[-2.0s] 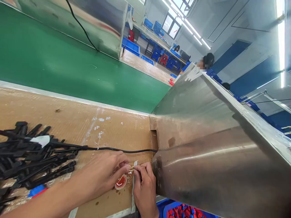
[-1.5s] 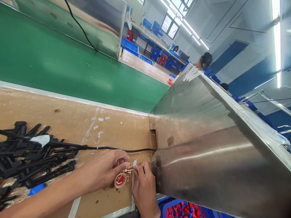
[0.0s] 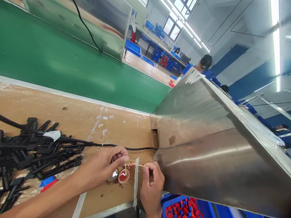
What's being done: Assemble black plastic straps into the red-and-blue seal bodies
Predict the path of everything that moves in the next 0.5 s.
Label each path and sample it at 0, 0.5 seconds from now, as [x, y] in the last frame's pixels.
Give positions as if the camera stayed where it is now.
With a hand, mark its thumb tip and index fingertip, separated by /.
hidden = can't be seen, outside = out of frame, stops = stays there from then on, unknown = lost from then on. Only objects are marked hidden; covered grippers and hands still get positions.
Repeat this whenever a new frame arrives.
thin wooden applicator stick: [140, 165] [127, 175]
thin wooden stick: [126, 168] [112, 167]
left hand: [129, 155]/[122, 166] [104, 154]/[103, 166]
right hand: [148, 165]/[142, 171] [131, 175]/[125, 183]

